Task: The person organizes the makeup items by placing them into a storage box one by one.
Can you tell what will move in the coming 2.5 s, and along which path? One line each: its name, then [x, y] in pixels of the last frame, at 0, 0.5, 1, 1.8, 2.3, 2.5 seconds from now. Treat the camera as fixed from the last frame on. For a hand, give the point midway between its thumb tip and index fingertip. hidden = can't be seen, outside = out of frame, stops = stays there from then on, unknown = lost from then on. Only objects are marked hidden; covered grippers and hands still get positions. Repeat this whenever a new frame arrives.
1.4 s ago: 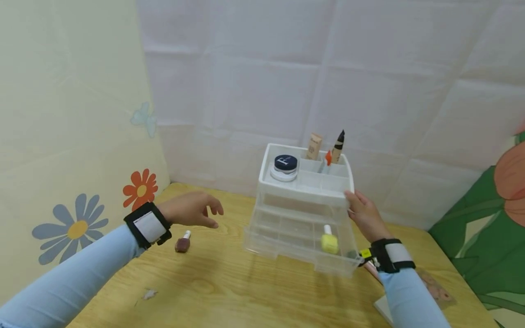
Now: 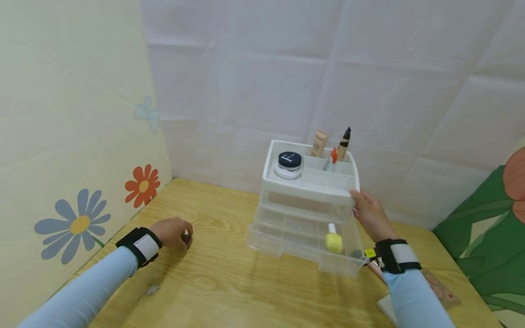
dark red nail polish bottle: [186, 239] [187, 239] [188, 239] [204, 221] [233, 198] [248, 193]
left hand: [197, 247] [197, 248] [198, 248] [215, 231] [242, 210] [257, 205]

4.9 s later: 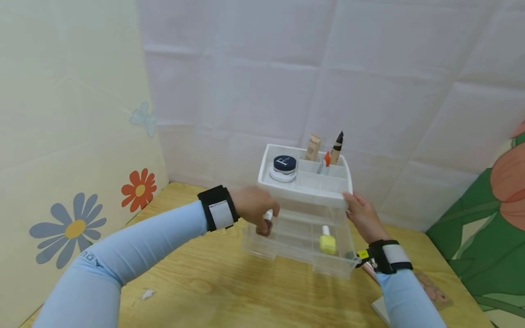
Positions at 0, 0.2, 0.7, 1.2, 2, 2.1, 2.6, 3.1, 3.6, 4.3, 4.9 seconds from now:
clear plastic drawer with nail polish: [300, 239] [300, 239] [300, 239] [300, 238] [300, 239] [300, 239] [301, 234] [301, 225] [301, 219] [301, 209] [301, 204]
left hand: [281, 225] [284, 222] [302, 236] [321, 253] [319, 254] [320, 254] [320, 246] [321, 235] [321, 226] [321, 212] [320, 206]

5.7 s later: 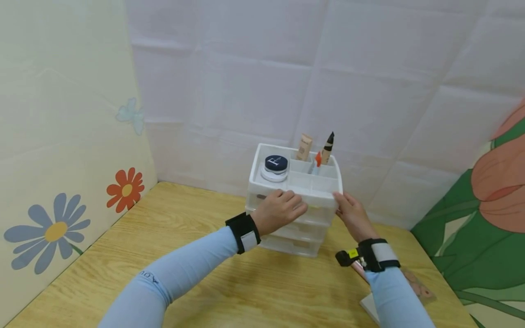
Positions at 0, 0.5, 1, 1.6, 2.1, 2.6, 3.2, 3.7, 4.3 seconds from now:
left hand: [310, 205] [309, 202] [272, 169] [265, 168] [266, 170] stops

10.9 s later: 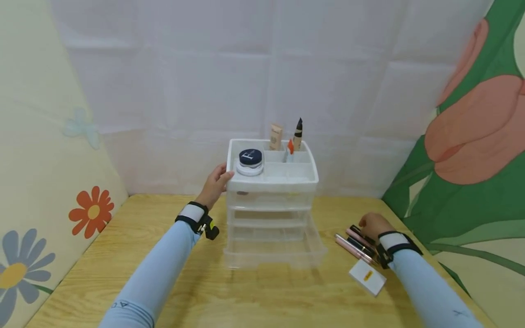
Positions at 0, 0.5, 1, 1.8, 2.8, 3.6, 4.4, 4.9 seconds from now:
black rectangular lipstick tube: [361, 233] [359, 232] [360, 230] [352, 207] [277, 224] [272, 249] [272, 250] [272, 254]
right hand: [374, 230] [371, 231] [371, 231] [360, 208] [286, 226] [277, 250] [276, 251] [278, 246]

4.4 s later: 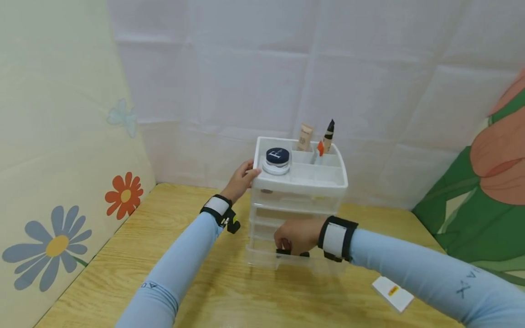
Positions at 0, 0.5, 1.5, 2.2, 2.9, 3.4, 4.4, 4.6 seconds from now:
slim pale pink makeup tube: [386, 252] [386, 252] [386, 252] [386, 252] [386, 252] [383, 248] [385, 229] [381, 220]
right hand: [298, 254] [300, 249] [375, 226] [394, 240] [398, 248] [394, 249] [394, 229] [387, 221]

